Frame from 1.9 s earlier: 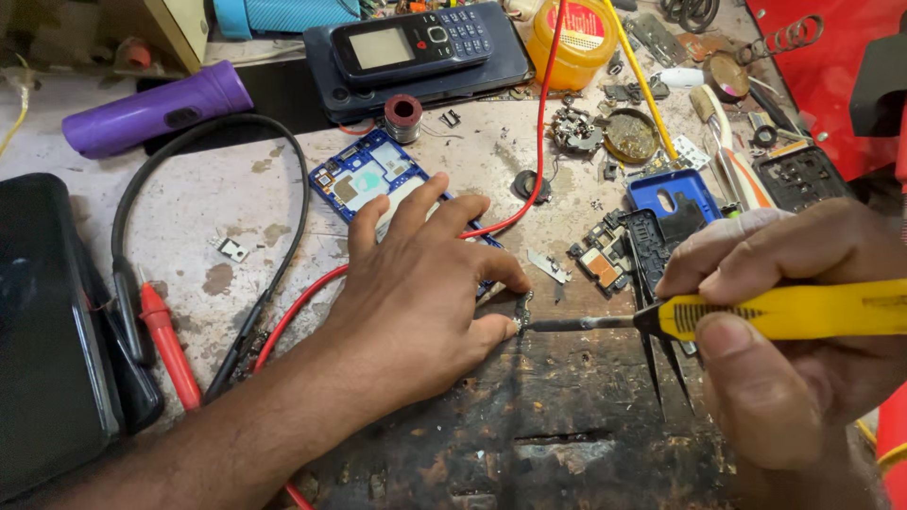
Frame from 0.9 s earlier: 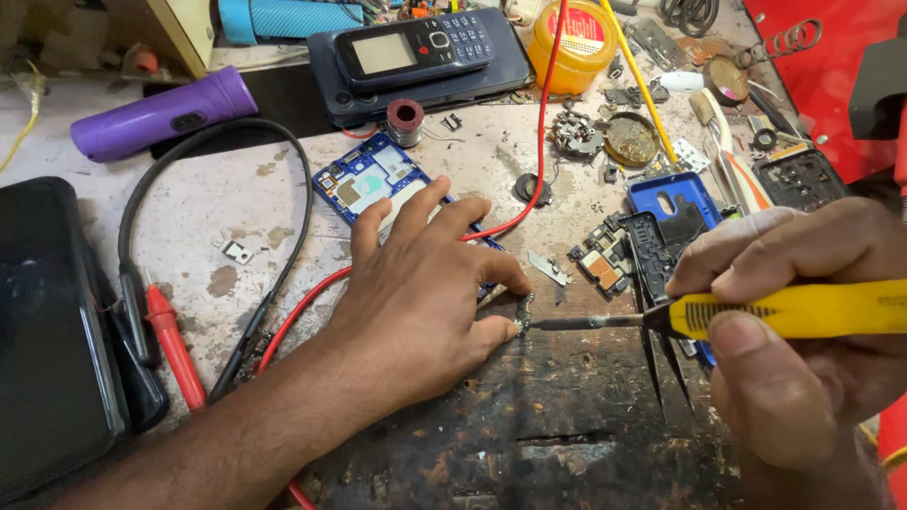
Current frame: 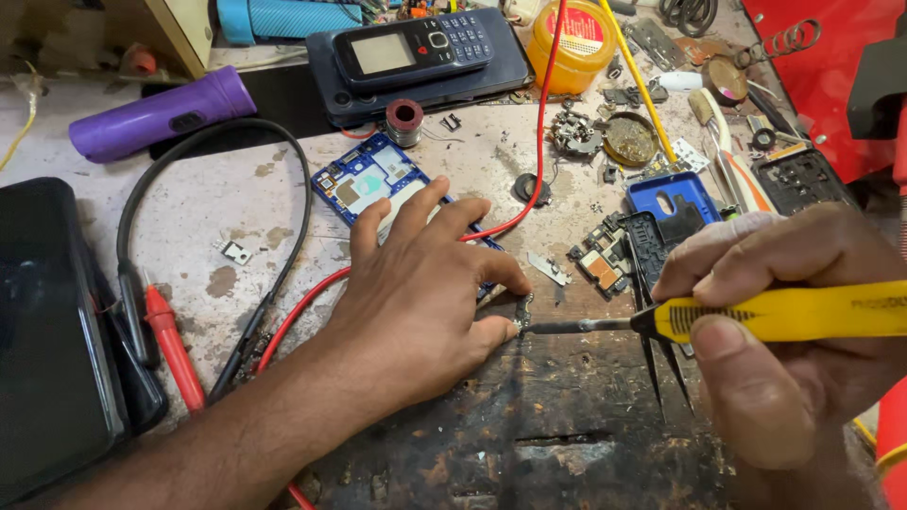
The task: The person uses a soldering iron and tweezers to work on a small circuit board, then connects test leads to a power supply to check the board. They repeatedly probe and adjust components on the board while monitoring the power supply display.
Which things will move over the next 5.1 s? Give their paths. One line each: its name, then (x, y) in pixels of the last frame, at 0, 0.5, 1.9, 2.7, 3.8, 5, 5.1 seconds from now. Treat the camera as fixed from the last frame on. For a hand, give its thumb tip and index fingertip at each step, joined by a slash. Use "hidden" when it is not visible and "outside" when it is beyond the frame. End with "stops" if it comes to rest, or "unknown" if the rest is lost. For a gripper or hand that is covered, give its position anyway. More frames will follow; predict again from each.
yellow soldering iron: (737, 317) (751, 314) (840, 369) (584, 261) (725, 248) (671, 256) (687, 250)
small narrow charging-port board: (523, 313) (526, 313) (529, 314) (539, 318) (580, 307) (559, 323) (559, 323)
left hand: (508, 340)/(523, 291) (511, 342)/(526, 293) (520, 340)/(523, 294) (474, 327)/(463, 266) (559, 307)/(576, 292) (468, 243)/(468, 226) (444, 278)/(439, 249)
right hand: (710, 308)/(730, 293) (742, 307)/(765, 299) outside/(863, 380) (538, 353)/(574, 271) (571, 356)/(703, 256) (590, 336)/(645, 250) (585, 332)/(656, 247)

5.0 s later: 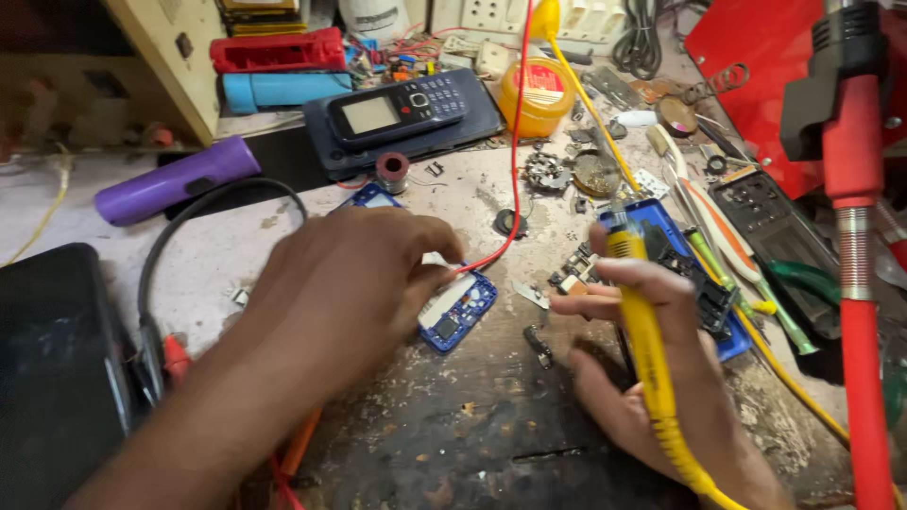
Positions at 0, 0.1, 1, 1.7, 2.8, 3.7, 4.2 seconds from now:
yellow soldering iron: (632, 276) (645, 270) (652, 279) (650, 283) (693, 287) (638, 287) (636, 289)
small narrow charging-port board: (539, 346) (539, 346) (563, 318) (564, 320) stops
left hand: (449, 279)/(449, 263) (429, 313)/(424, 286) (474, 353)/(456, 327) (472, 342)/(472, 340) (498, 334)/(476, 338) (464, 352)/(475, 340) (465, 340)/(476, 313)
right hand: (571, 356)/(606, 273) (566, 353)/(617, 270) (573, 338)/(623, 274) (583, 341)/(630, 283) (613, 329)/(674, 281) (578, 343)/(614, 284) (579, 344)/(612, 284)

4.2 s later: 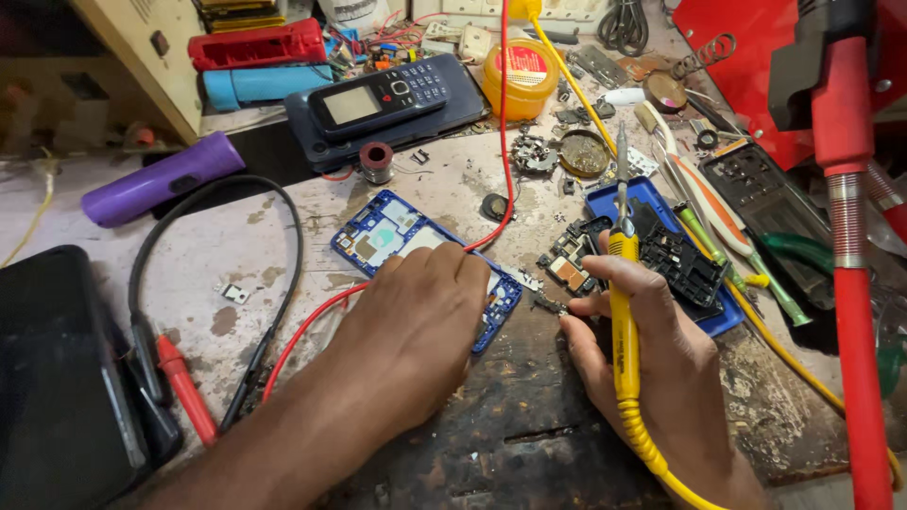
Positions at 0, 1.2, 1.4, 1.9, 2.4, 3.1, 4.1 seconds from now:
yellow soldering iron: (624, 266) (594, 261) (537, 238) (539, 232) (581, 314) (509, 264) (719, 215)
blue phone frame with white label: (422, 252) (422, 252) (422, 252) (452, 292) (484, 355) (442, 303) (374, 273)
red charging cable: (486, 239) (490, 235) (460, 251) (443, 226) (439, 229) (448, 203) (466, 225)
left hand: (455, 323)/(466, 296) (492, 255)/(467, 265) (426, 223)/(388, 199) (352, 246)/(342, 243) (340, 239)/(349, 223) (396, 245)/(350, 231) (511, 380)/(503, 321)
right hand: (569, 323)/(599, 262) (507, 352)/(564, 259) (456, 380)/(510, 242) (468, 351)/(518, 235) (491, 423)/(558, 323) (413, 368)/(484, 257) (644, 262)/(693, 207)

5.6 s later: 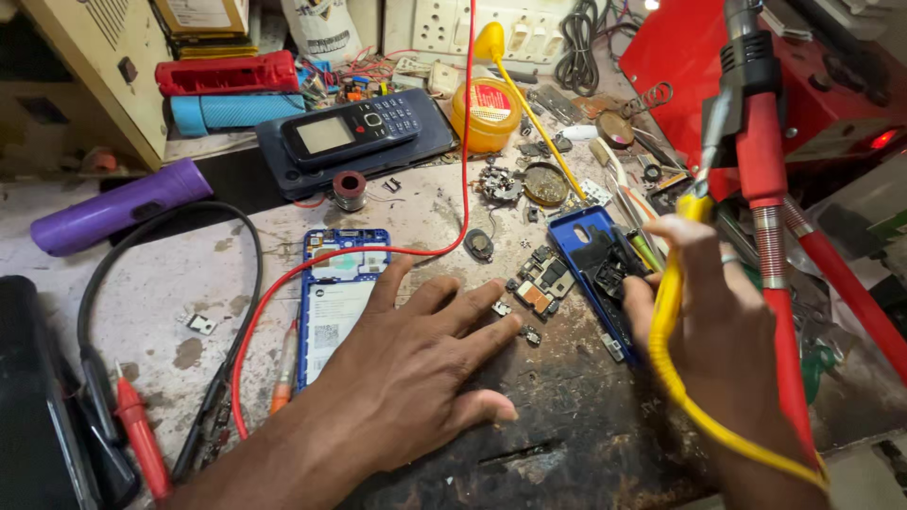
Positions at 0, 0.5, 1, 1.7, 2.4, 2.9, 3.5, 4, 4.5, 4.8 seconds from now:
yellow soldering iron: (690, 227) (582, 247) (612, 235) (615, 289) (705, 328) (698, 160) (671, 165) (676, 160) (699, 292) (712, 287)
small narrow charging-port board: (526, 331) (500, 307) (472, 282) stops
phone motherboard: (541, 282) (541, 282) (558, 263) (513, 342) (489, 348) (485, 335) (479, 345) stops
black tweezers: (638, 272) hidden hidden hidden hidden (650, 290) stops
small silver metal bracket: (500, 307) (467, 284) (444, 270) (444, 270) (444, 270) (444, 270) hidden hidden hidden hidden
left hand: (515, 416)/(513, 318) (498, 388)/(486, 285) (522, 464)/(496, 351) (519, 389)/(504, 301) (476, 410)/(435, 333) (499, 402)/(449, 323) (488, 402)/(474, 300) (465, 393)/(477, 264) (464, 366)/(461, 273) (457, 344)/(459, 304)
right hand: (627, 278)/(661, 222) (530, 320)/(563, 247) (588, 291)/(581, 248) (563, 332)/(604, 288) (697, 341)/(719, 316) (692, 147)/(692, 147) (659, 156)/(668, 158) (681, 142)/(679, 147) (712, 299)/(700, 281) (724, 292)/(711, 288)

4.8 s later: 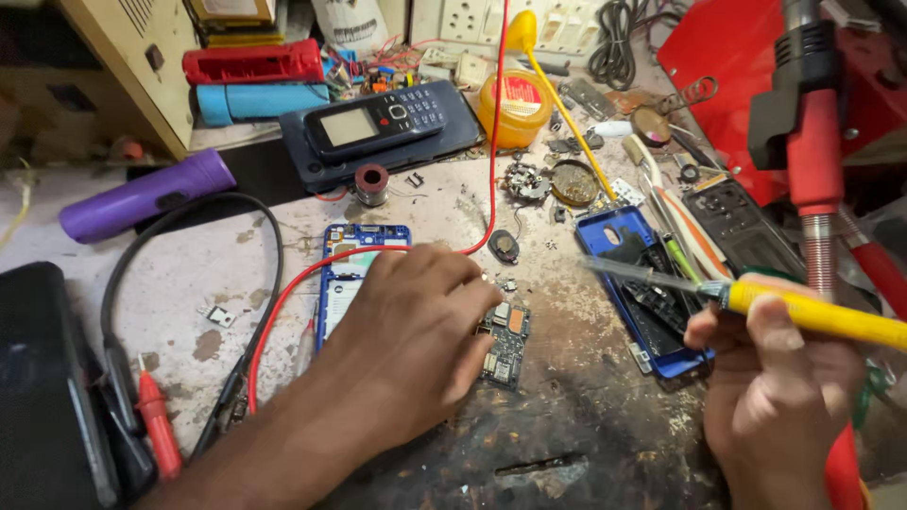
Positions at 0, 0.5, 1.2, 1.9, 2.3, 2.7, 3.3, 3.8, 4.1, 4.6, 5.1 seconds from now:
yellow soldering iron: (765, 302) (850, 88) (747, 101) stops
left hand: (484, 347)/(488, 305) (497, 349)/(498, 305) (495, 360)/(483, 320) (519, 411)/(490, 333) (518, 411)/(487, 337) (524, 422)/(486, 343) (520, 420)/(490, 342) (522, 423)/(491, 347) (524, 424)/(492, 347) (522, 412)/(500, 329) (539, 422)/(534, 336)
right hand: (776, 308)/(762, 303) (819, 88)/(817, 102) (630, 137)/(643, 117) (466, 71)/(518, 71) (463, 62)/(496, 78) (466, 46)/(496, 66) (452, 55)/(496, 62) (453, 57)/(497, 64) (460, 45)/(514, 35) (346, 182)/(338, 183) (38, 201)/outside

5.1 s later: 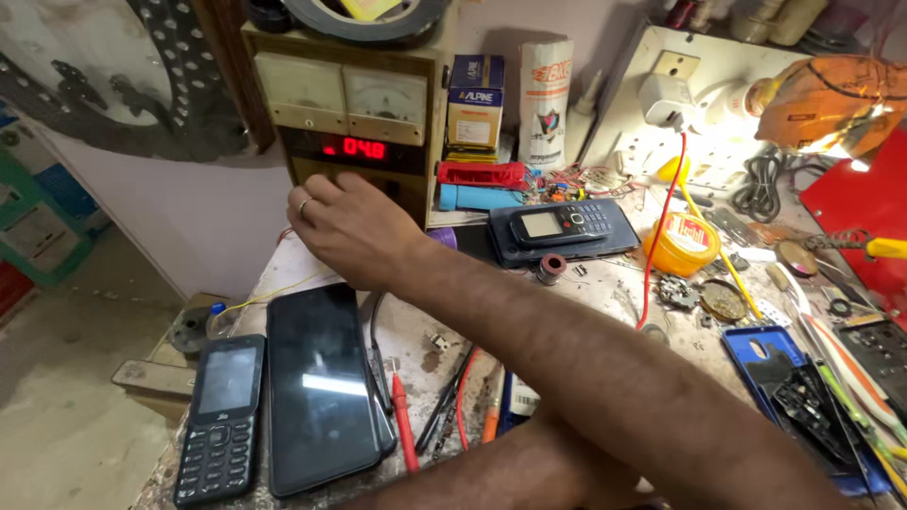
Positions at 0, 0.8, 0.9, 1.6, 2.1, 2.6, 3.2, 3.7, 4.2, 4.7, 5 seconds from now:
thin yellow test lead: (262, 296) (328, 180) (326, 128) (478, 286) (448, 340) (434, 337) (432, 344) (422, 343) (421, 345) (399, 364) (399, 377)
thin red test lead: (281, 237) (234, 218) (325, 188) (673, 319) (495, 354) (505, 351) (547, 502) (566, 503) outside (564, 496) outside
left hand: (690, 499)/(685, 420) (666, 420)/(655, 374) (657, 397)/(644, 355) (631, 321)/(624, 319) (738, 450)/(717, 378) (696, 440)/(674, 454) (729, 402)/(723, 399) (699, 387)/(693, 397) (703, 394)/(698, 418) (678, 384)/(668, 374) (655, 430)/(652, 410)
right hand: (336, 243)/(311, 211) (336, 173)/(346, 184) (465, 166)/(462, 178) (758, 335)/(730, 321) (745, 432)/(722, 408) (797, 460)/(786, 423) (726, 473)/(699, 437) outside/(817, 474) (706, 434)/(719, 407) (747, 452)/(739, 418) (717, 466)/(727, 422)

